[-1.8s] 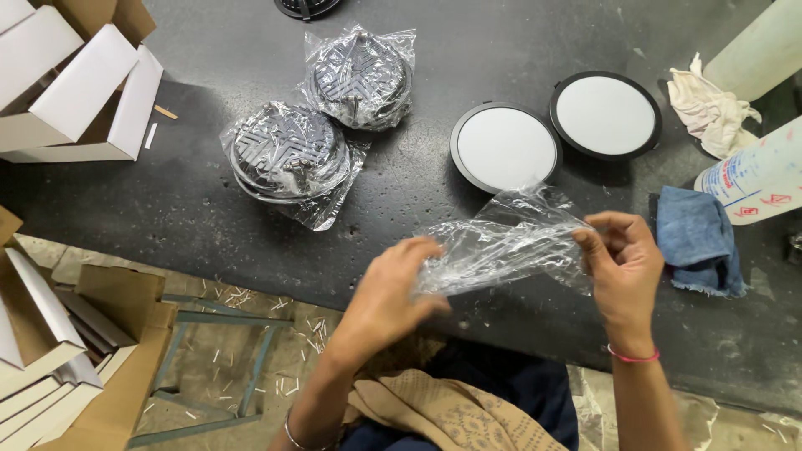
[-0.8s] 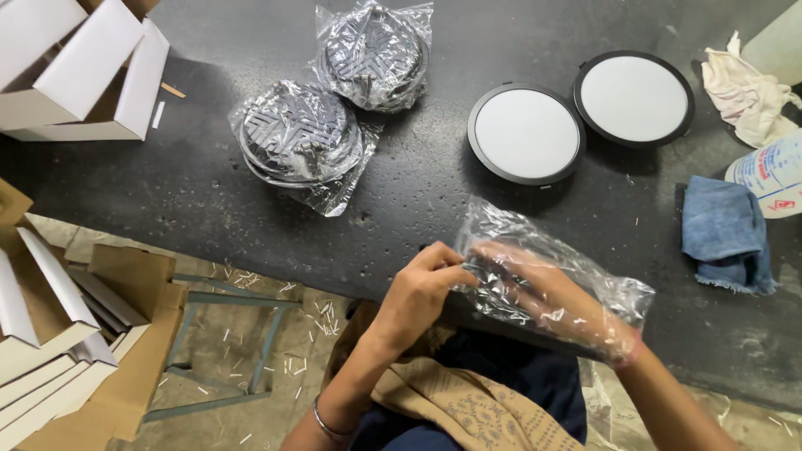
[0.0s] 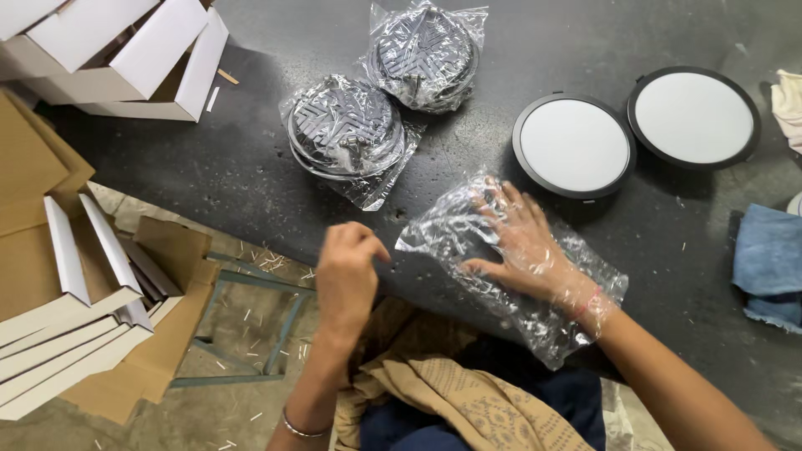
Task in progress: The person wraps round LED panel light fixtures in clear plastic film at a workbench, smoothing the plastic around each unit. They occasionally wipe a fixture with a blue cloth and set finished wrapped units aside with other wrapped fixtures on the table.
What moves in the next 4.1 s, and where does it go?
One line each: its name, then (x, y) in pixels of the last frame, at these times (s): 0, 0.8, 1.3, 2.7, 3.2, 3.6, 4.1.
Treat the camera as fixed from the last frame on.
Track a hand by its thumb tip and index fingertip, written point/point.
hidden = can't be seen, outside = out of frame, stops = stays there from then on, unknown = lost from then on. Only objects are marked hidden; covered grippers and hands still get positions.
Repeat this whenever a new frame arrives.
clear plastic bag: (511, 266) (508, 266) (505, 268) (506, 227) (516, 237) (557, 241) (547, 216)
round black-rimmed LED panel: (574, 147) (574, 147) (574, 147) (611, 337) (600, 300) (589, 281) (564, 261)
left hand: (377, 252)/(388, 250) (505, 226)/(490, 180) (508, 229)/(488, 175) (594, 276)/(594, 253) (597, 280)/(601, 254) (618, 292)/(624, 265) (634, 292)/(641, 258)
right hand: (462, 268)/(472, 194) (534, 323)/(552, 269) (630, 310)/(644, 281) (677, 332)/(657, 316) (660, 314)/(645, 295) (659, 313)/(646, 297) (626, 309)/(628, 283)

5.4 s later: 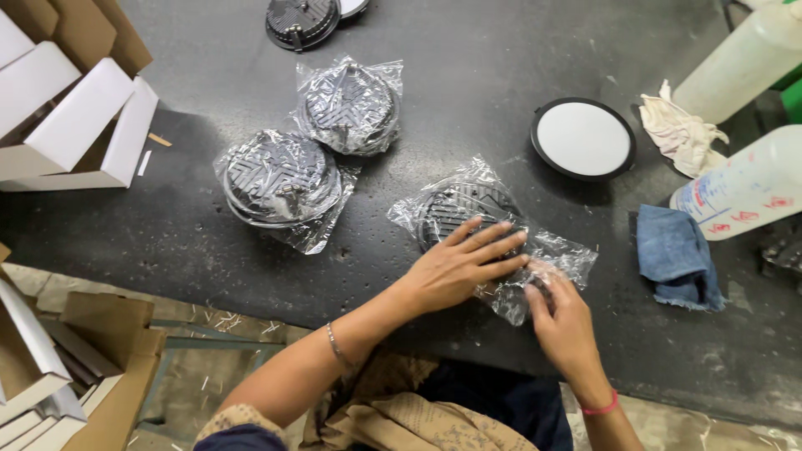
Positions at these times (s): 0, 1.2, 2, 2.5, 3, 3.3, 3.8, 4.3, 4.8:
clear plastic bag: (489, 238) (480, 337) (474, 337) (470, 335) (475, 356) (482, 360) (474, 364) (479, 365) (471, 369)
round black-rimmed LED panel: (469, 223) (482, 370) (473, 364) (474, 370) (474, 375) (476, 378) (472, 377) stops
left hand: (487, 289)/(523, 257) (452, 285)/(469, 286) (469, 298)/(466, 286) (429, 310)/(422, 272) (473, 306)/(472, 292) (488, 335)/(485, 310) (476, 307)/(494, 301) (474, 354)/(488, 327) (478, 341)/(476, 300)
right hand: (532, 288)/(534, 266) (515, 326)/(495, 320) (498, 336)/(489, 332) (491, 322)/(482, 324) (489, 320)/(475, 315) (491, 325)/(476, 321) (491, 322)/(475, 315) (487, 319)/(485, 327) (493, 337)/(483, 330)

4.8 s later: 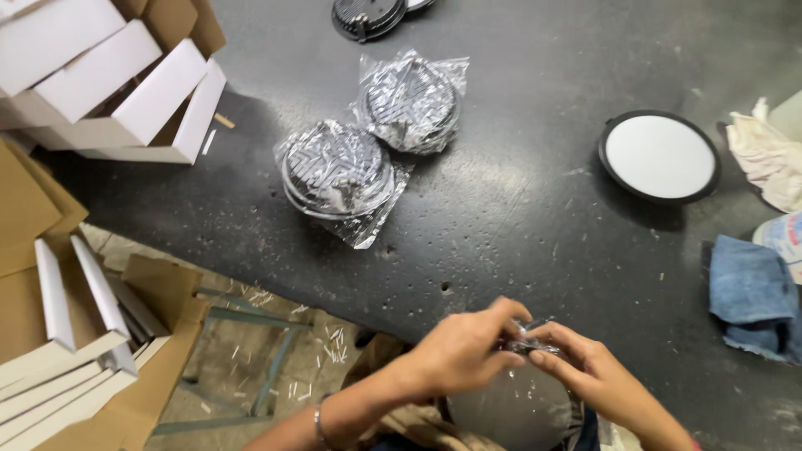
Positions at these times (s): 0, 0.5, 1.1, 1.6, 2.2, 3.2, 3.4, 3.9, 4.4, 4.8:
clear plastic bag: (514, 391) (498, 365) (456, 212) stops
round black-rimmed LED panel: (511, 403) (499, 375) (457, 207) stops
round black-rimmed LED panel: (659, 157) (659, 157) (659, 157) (658, 165) (608, 264) (608, 265) (609, 264) (607, 265) (604, 263) (611, 278)
blue cloth: (756, 298) (756, 298) (756, 298) (756, 298) (756, 298) outside outside outside outside outside
white bottle with red hazard symbols: (784, 241) (784, 241) (784, 241) (784, 241) (784, 241) outside outside outside outside outside
left hand: (521, 361)/(523, 318) (397, 264)/(388, 237) (387, 277)/(379, 253) (431, 297)/(429, 274) (476, 303)/(478, 283) (552, 298)/(525, 243) (550, 292)/(527, 244) (543, 281)/(519, 237) (544, 249)/(529, 215) (550, 266)/(549, 246)
right hand: (535, 357)/(523, 348) (519, 311)/(511, 315) (540, 209)/(550, 202) (621, 210)/(623, 199) (612, 328)/(615, 309) outside outside outside outside outside

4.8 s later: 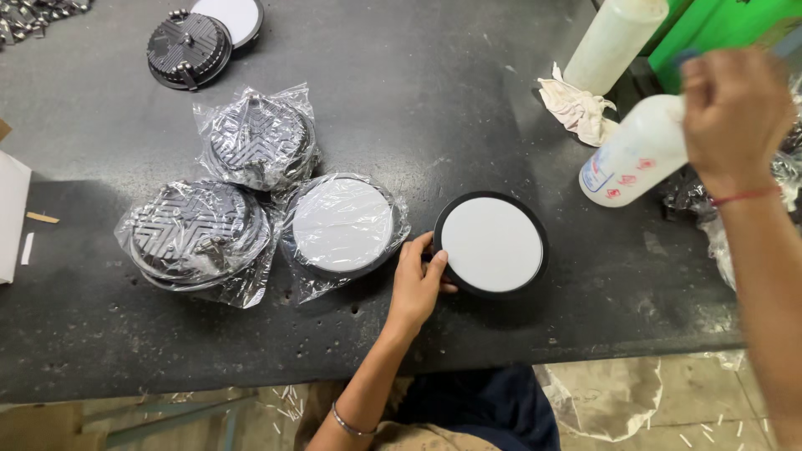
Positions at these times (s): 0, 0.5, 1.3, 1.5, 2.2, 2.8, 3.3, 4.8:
blue cloth: (684, 63) (519, 224) (515, 208) (512, 212) (505, 272) (518, 209) (520, 217) (597, 284)
left hand: (444, 251)/(439, 232) (457, 275)/(437, 230) (455, 281)/(439, 233) (457, 280)/(441, 231) (443, 264)/(440, 230) (442, 266)/(439, 230) (442, 266)/(437, 230) (449, 236)/(451, 213)
right hand: (685, 82)/(691, 93) (510, 249)/(531, 213) (516, 234)/(521, 196) (508, 240)/(520, 202) (531, 291)/(503, 272) (524, 238)/(523, 199) (514, 246)/(526, 210) (603, 292)/(603, 257)

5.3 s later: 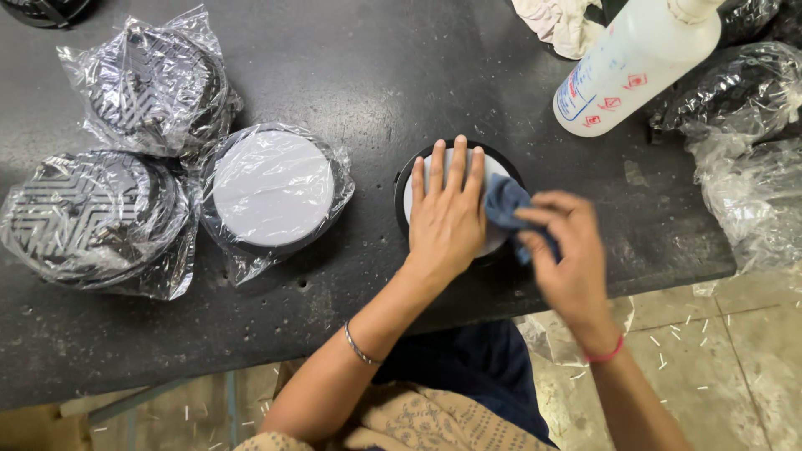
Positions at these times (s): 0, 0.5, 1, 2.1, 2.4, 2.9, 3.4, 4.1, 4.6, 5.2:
round black-rimmed LED panel: (460, 203) (458, 201) (457, 199) (456, 200) (456, 197) (456, 199) (456, 202) (460, 210) (459, 206) (469, 181)
blue cloth: (510, 210) (496, 167) (496, 171) (500, 230) (479, 153) (497, 240) (479, 155) (515, 309) (577, 187) (576, 178)
left hand: (485, 196)/(476, 147) (481, 201)/(469, 151) (476, 203)/(466, 149) (474, 202)/(454, 148) (471, 203)/(453, 147) (472, 205)/(455, 150) (471, 202)/(454, 147) (438, 193)/(404, 142) (418, 254)/(394, 228) (394, 220)/(367, 191)
right hand: (523, 230)/(522, 208) (530, 186)/(516, 178) (532, 193)/(517, 184) (541, 263)/(518, 244) (521, 170)/(498, 159) (530, 275)/(510, 257) (524, 169)/(502, 160) (531, 316)/(521, 305) (625, 165)/(624, 150) outside

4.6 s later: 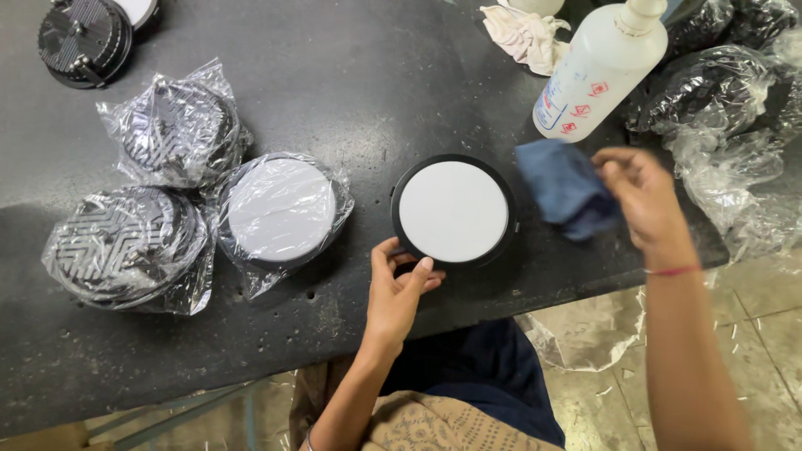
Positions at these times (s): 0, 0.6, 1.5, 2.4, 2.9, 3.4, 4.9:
clear plastic bag: (282, 217) (282, 217) (282, 217) (282, 217) (319, 165) (433, 68) (433, 68)
round black-rimmed LED panel: (282, 209) (282, 209) (282, 209) (282, 209) (316, 165) (434, 66) (434, 66)
round black-rimmed LED panel: (454, 210) (461, 186) stops
clear plastic bag: hidden (765, 275) (382, 285) (376, 291) (446, 285) (435, 278) (425, 263)
left hand: (422, 262)/(399, 241) (397, 231)/(371, 207) (329, 232)/(335, 226) (519, 342)/(533, 323) (342, 208)/(285, 176) (361, 74)/(303, 26) (284, 44)/(210, 15)
right hand: (612, 165)/(610, 153) outside (464, 224)/(472, 217) (374, 333)/(360, 249) (399, 309)/(396, 219) (405, 297)/(398, 225) (402, 286)/(386, 227)

